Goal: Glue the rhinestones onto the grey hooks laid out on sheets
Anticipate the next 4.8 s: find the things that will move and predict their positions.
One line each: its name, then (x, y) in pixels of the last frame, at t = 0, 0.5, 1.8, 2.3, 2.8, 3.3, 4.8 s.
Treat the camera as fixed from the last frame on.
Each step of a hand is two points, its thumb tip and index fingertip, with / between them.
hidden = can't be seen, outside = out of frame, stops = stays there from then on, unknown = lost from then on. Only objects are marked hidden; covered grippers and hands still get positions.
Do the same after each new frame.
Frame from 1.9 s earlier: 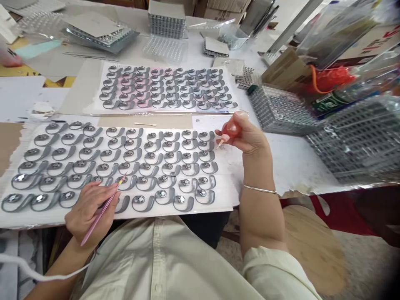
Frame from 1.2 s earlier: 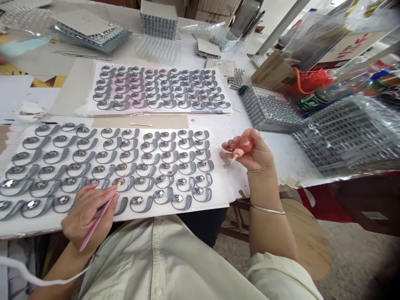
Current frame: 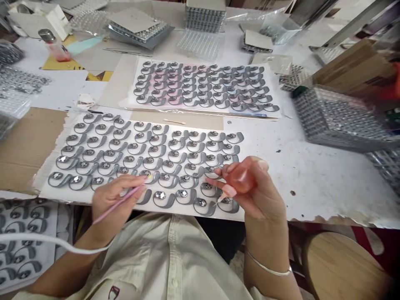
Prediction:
red glue squeeze bottle: (241, 178) (234, 176) (206, 167) stops
pink rhinestone picker pen: (119, 203) (166, 202) (173, 215) (173, 217) stops
left hand: (146, 188)/(145, 182) (177, 189)/(183, 190) (180, 195)/(183, 199) stops
right hand: (255, 161)/(244, 168) (245, 158)/(237, 169) (193, 161)/(196, 170) (193, 163)/(197, 172) (192, 166)/(197, 171) (192, 167)/(197, 174) (194, 163)/(197, 171)

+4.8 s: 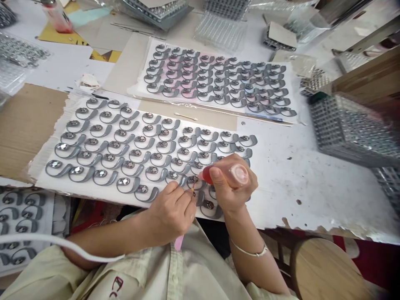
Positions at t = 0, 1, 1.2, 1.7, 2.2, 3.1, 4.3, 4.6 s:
red glue squeeze bottle: (225, 174) (228, 179) (229, 181) (230, 182) (231, 184) (230, 186) (281, 178) (344, 201)
pink rhinestone picker pen: (184, 222) (183, 222) (183, 222) (179, 217) (179, 216) (166, 211) (154, 209) (153, 207)
left hand: (194, 198)/(192, 202) (193, 197)/(192, 202) (194, 198)/(191, 203) (188, 196)/(188, 203) (188, 198)/(189, 203) (178, 192)/(184, 194) (172, 190)/(175, 193) (170, 190)/(172, 191)
right hand: (210, 166)/(213, 174) (211, 170)/(216, 177) (211, 171)/(217, 178) (211, 173)/(217, 180) (212, 175)/(218, 182) (213, 178)/(216, 185) (301, 165)/(275, 179) outside/(332, 205)

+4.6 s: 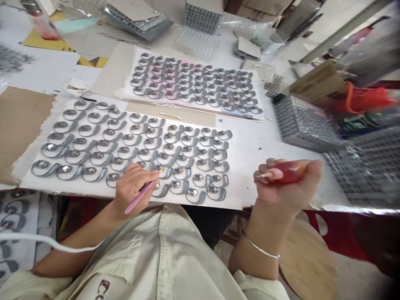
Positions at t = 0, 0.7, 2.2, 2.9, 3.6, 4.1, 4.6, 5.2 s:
red glue squeeze bottle: (289, 172) (269, 238) (191, 156) (185, 156) stops
pink rhinestone picker pen: (141, 194) (139, 193) (157, 207) stops
left hand: (157, 179)/(159, 178) (155, 179)/(155, 180) (164, 185)/(169, 187) stops
right hand: (320, 168)/(282, 177) (291, 229)/(265, 225) (184, 152)/(184, 156) (175, 153)/(177, 158) (181, 153)/(182, 157) (177, 152)/(178, 156) stops

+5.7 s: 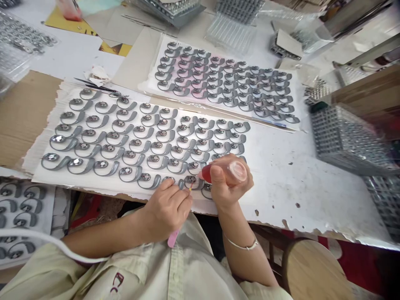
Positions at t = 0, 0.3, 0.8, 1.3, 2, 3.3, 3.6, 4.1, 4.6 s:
red glue squeeze bottle: (224, 172) (225, 173) (226, 175) (227, 178) (244, 188) (235, 188) stops
pink rhinestone picker pen: (178, 220) (177, 220) (177, 219) (176, 217) (170, 200) (167, 187) stops
left hand: (187, 196)/(191, 200) (188, 196)/(191, 201) (187, 196)/(192, 199) (183, 197)/(193, 200) (188, 190)/(190, 194) (186, 185)/(186, 187) stops
right hand: (210, 165)/(212, 170) (211, 165)/(215, 170) (210, 168)/(216, 173) (209, 172)/(216, 176) (252, 182)/(248, 171) (226, 179)/(225, 180) (224, 180)/(224, 178) (228, 183)/(226, 181) (223, 183)/(222, 183)

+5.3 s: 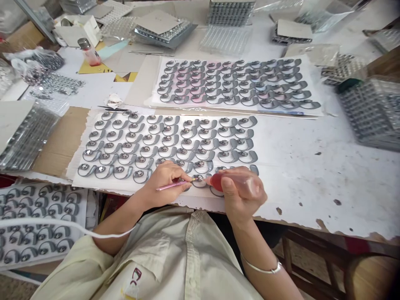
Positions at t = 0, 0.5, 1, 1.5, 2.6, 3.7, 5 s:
red glue squeeze bottle: (234, 182) (324, 174) (279, 175) (251, 174) (251, 173) (261, 176) (257, 176)
pink rhinestone picker pen: (173, 185) (172, 190) (201, 218) (205, 223) stops
left hand: (190, 182)/(190, 185) (189, 185)/(192, 186) (213, 200)/(221, 205) stops
right hand: (221, 177)/(225, 175) (359, 164)/(315, 162) (286, 169)/(265, 170) (242, 168)/(235, 178) (239, 167)/(233, 178) (251, 169)/(241, 180) (246, 170)/(237, 180)

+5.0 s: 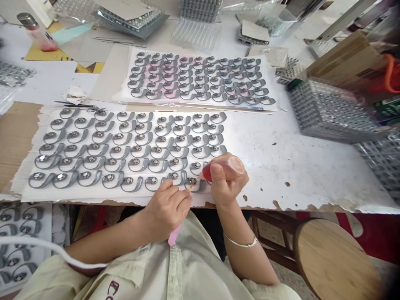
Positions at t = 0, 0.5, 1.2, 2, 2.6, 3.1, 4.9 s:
red glue squeeze bottle: (223, 169) (221, 170) (224, 172) (234, 182) (230, 180) (230, 183) hidden
pink rhinestone picker pen: (177, 221) (178, 221) (177, 220) (173, 216) (173, 217) (172, 213) (157, 205)
left hand: (187, 196)/(191, 200) (187, 198)/(191, 200) (185, 198)/(192, 200) (181, 195)/(190, 200) (182, 195)/(190, 200) (182, 194)/(189, 200) (176, 187)/(180, 189)
right hand: (213, 164)/(207, 174) (210, 165)/(207, 175) (211, 167)/(209, 178) (227, 180)/(222, 179) (220, 177)/(217, 178) (220, 179)/(216, 180) unknown

